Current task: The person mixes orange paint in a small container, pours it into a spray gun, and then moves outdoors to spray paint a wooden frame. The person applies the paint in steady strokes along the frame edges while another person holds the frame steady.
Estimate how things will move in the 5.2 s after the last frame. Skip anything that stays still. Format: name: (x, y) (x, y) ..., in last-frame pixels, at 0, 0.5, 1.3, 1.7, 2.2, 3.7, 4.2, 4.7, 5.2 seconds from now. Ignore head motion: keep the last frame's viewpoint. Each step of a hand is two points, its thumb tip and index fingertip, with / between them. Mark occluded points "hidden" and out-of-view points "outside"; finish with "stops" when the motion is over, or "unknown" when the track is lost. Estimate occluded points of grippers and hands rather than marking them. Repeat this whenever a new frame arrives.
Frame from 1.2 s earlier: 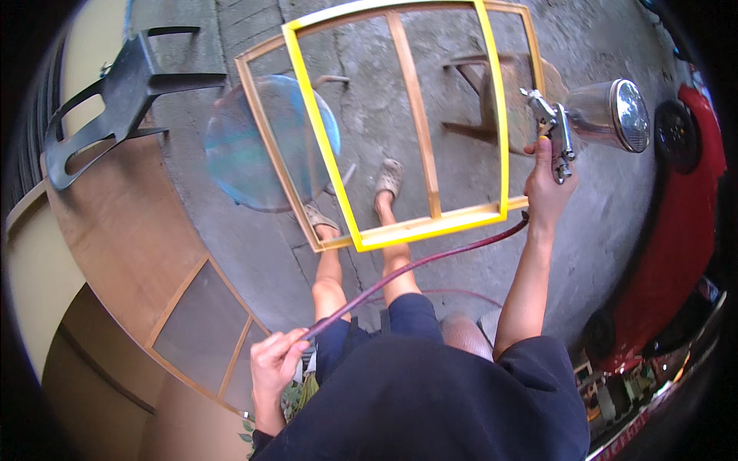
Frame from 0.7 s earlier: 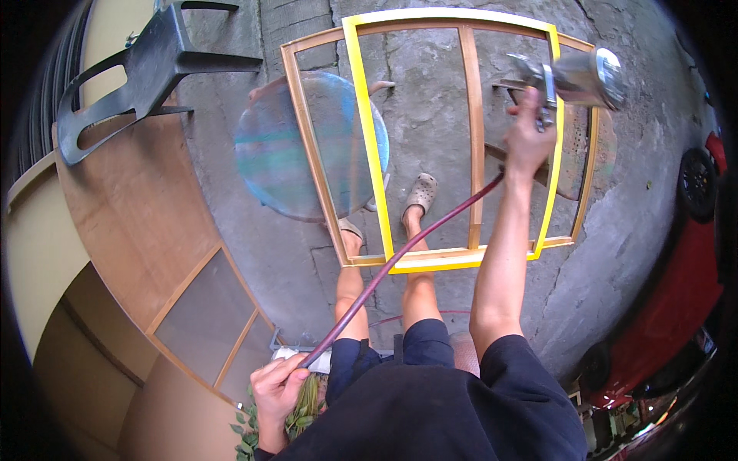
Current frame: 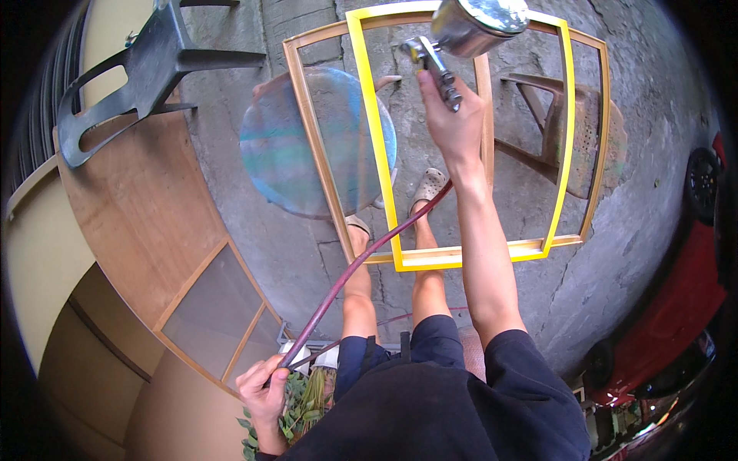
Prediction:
metal spray gun with paint cup: (447, 46) (559, 57) (586, 64) (454, 40) (427, 23) outside outside outside (627, 29)
dark red air hose: (360, 259) (421, 248) (436, 242) (361, 255) (360, 253) (445, 248) (381, 240) (437, 247) (514, 251)
left hand: (288, 366)/(279, 354) (343, 355)/(333, 341) (346, 349)/(340, 333) (292, 358)/(284, 346) (289, 358)/(280, 346) (334, 347)/(327, 330) (293, 351)/(289, 338) (330, 353)/(323, 338) (408, 355)/(403, 339)
right hand: (421, 79)/(429, 86) (531, 68)/(532, 74) (559, 72)/(550, 83) (430, 67)/(437, 75) (409, 56)/(421, 63) outside/(517, 24) outside outside/(502, 26) (607, 37)/(607, 65)

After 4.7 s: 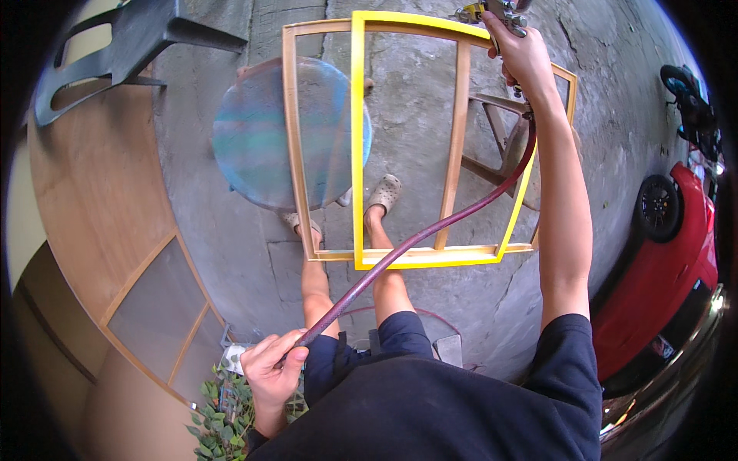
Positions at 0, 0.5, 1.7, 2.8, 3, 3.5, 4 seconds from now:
metal spray gun with paint cup: (500, 12) (602, 67) (615, 400) (647, 334) (647, 311) (637, 281) (635, 277)
dark red air hose: (417, 237) (484, 245) (500, 342) (538, 280) (512, 260) (479, 239) (475, 244)
left hand: (309, 346)/(300, 330) (388, 345)/(382, 329) (421, 341)/(417, 333) (499, 307)/(492, 310) (483, 307)/(485, 307) (480, 320)/(485, 328) (481, 312)/(485, 315)
right hand: (484, 15)/(495, 50) (582, 71)/(576, 94) (605, 403)/(604, 391) (635, 329)/(636, 322) (635, 306)/(633, 300) (625, 279)/(620, 273) (622, 279)/(618, 266)

